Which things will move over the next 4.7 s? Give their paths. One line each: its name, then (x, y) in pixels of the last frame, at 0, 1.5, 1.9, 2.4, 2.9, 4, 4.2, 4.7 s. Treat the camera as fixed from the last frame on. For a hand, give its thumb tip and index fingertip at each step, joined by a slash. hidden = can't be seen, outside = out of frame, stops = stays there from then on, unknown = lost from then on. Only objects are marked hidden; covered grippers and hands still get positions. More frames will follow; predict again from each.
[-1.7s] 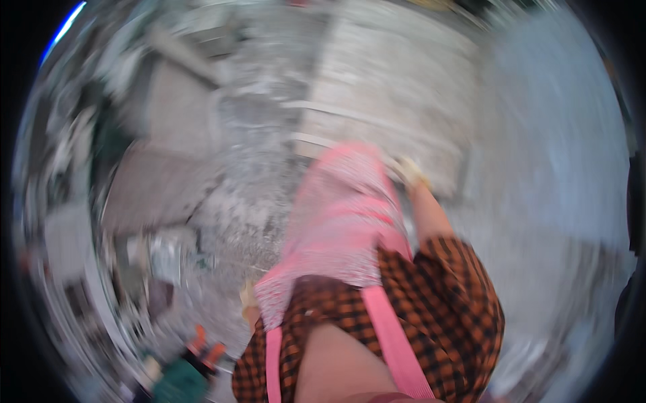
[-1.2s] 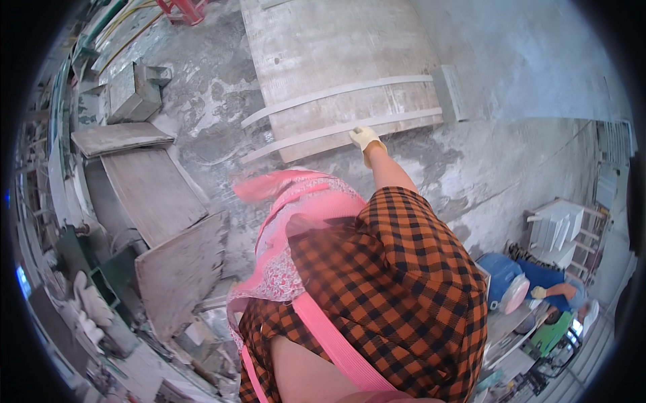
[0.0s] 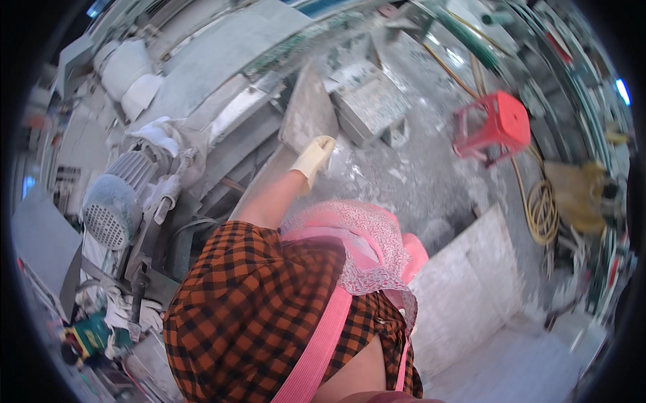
light grey marble tile: hidden (295, 14) (298, 17) (291, 14) outside outside outside outside
left hand: (331, 141)/(334, 141) (268, 35)/(254, 37) (272, 32)/(259, 35) (277, 31)/(266, 33) (276, 36)/(266, 35) outside outside (390, 0)/(395, 8)
right hand: (415, 314)/(402, 315) outside (298, 15)/(301, 11) (282, 9)/(287, 15) outside outside outside outside

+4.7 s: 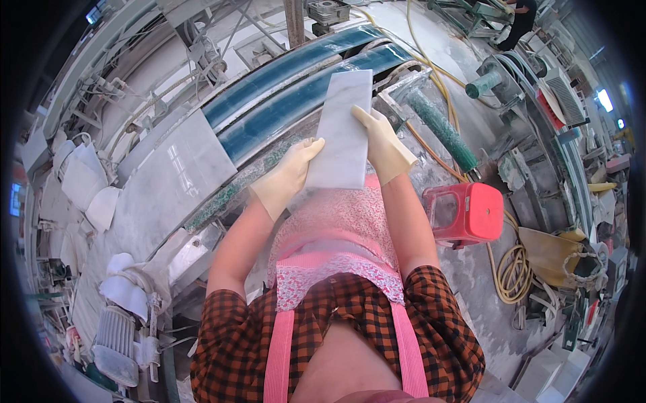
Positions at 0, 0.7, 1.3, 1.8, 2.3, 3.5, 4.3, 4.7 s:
light grey marble tile: (342, 129) (331, 120) (331, 124) (321, 117) (289, 111) (232, 111) (219, 119) (218, 119)
light grey marble tile: (207, 149) (207, 149) (207, 149) (207, 149) (207, 149) (207, 142) (225, 123) hidden
left hand: (325, 138)/(334, 143) (312, 136)/(328, 137) (311, 133)/(324, 133) (301, 131)/(317, 131) (246, 122)/(234, 125) (195, 136)/(199, 137) (208, 118)/(213, 122) (217, 142)/(190, 135)
right hand: (355, 108)/(347, 107) (333, 106)/(330, 104) (343, 104)/(341, 112) (335, 131)/(320, 110) (291, 106)/(290, 107) (256, 125)/(258, 118) (240, 130)/(250, 124) (246, 129)/(250, 113)

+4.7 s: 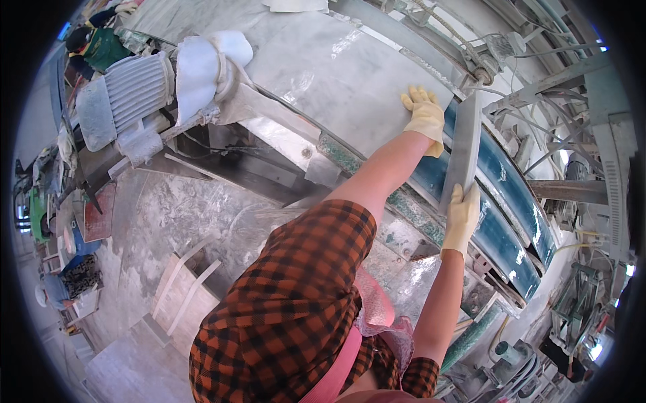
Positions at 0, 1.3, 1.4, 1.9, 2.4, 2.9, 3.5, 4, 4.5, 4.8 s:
light grey marble tile: (414, 116) (389, 100) (389, 97) (453, 152) hidden hidden hidden hidden hidden hidden
light grey marble tile: hidden hidden hidden (355, 82) (356, 81) (356, 82) (463, 158) hidden hidden hidden
left hand: (430, 134)/(429, 94) (403, 95)/(393, 75) (402, 85)/(397, 71) (461, 128)/(460, 134) (374, 81)/(361, 54) (373, 61)/(370, 53) (464, 118)/(462, 123) (477, 113)/(470, 89) (475, 185)/(457, 159) (416, 113)/(412, 109)
right hand: (459, 185)/(474, 180) (458, 193)/(474, 178) (458, 196)/(472, 179) (466, 180)/(475, 184) (461, 189)/(479, 181) (464, 196)/(482, 180) (458, 192)/(484, 182) (462, 196)/(486, 186) (481, 198)/(486, 189) (468, 193)/(485, 193)

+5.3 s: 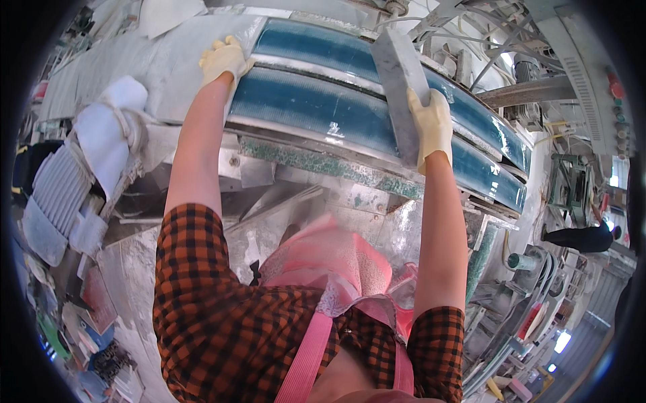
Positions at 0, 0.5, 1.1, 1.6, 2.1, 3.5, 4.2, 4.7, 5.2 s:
light grey marble tile: (404, 91) (407, 97) (412, 96) (408, 112) (397, 131) (378, 119) (379, 271) (258, 371) (171, 355)
light grey marble tile: (228, 65) (233, 60) (411, 104) hidden hidden hidden hidden hidden hidden
left hand: (250, 59)/(229, 42) (242, 35)/(236, 29) (397, 78)/(401, 72) (383, 81)/(395, 72) (349, 103)/(350, 73) (319, 115)/(310, 75) (366, 191)/(371, 190) (302, 360)/(302, 359) (199, 365)/(203, 361)
right hand: (409, 89)/(427, 96) (407, 101)/(428, 81) (408, 137)/(438, 119) (414, 150)/(434, 122) (428, 164)/(468, 138) (416, 162)/(439, 140) (371, 326)/(367, 313) (223, 383)/(223, 371) (145, 352)/(147, 343)

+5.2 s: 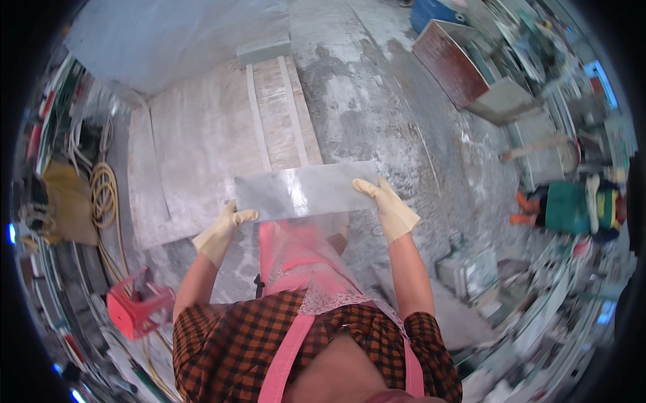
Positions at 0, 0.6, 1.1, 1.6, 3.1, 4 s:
light grey marble tile: (306, 190) (349, 99) (287, 86) (276, 73) (264, 52) (268, 61)
left hand: (252, 212)/(253, 199) (318, 129)/(304, 131) (269, 113)/(257, 125) (249, 81)/(249, 89) (237, 53)/(237, 62) (236, 63)/(232, 70)
right hand: (357, 181)/(360, 173) (388, 73)/(381, 79) (309, 56)/(306, 67) (298, 62)/(299, 63) (290, 35)/(294, 38) (291, 44)/(291, 51)

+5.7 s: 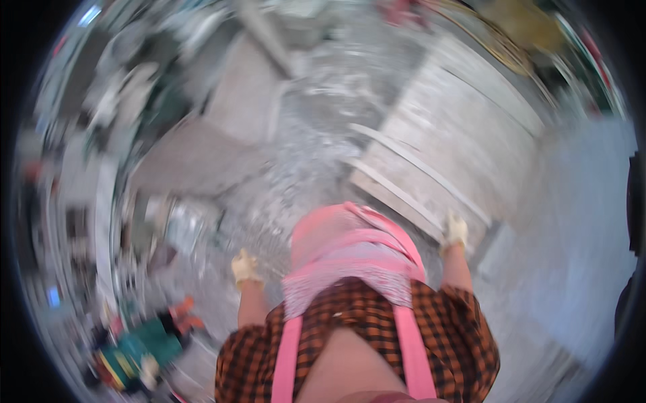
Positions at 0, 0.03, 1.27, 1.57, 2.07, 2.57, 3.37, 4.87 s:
left hand: (239, 250)/(245, 257) (239, 245)/(244, 253) (277, 34)/(277, 39) (253, 11)/(256, 13) (208, 14)/(210, 16) (191, 33)/(184, 33) (177, 22)/(167, 29) (206, 12)/(199, 16)
right hand: (446, 211)/(443, 218) (444, 210)/(442, 217) (406, 167)/(408, 176) (413, 72)/(409, 79) outside/(381, 4) outside outside outside

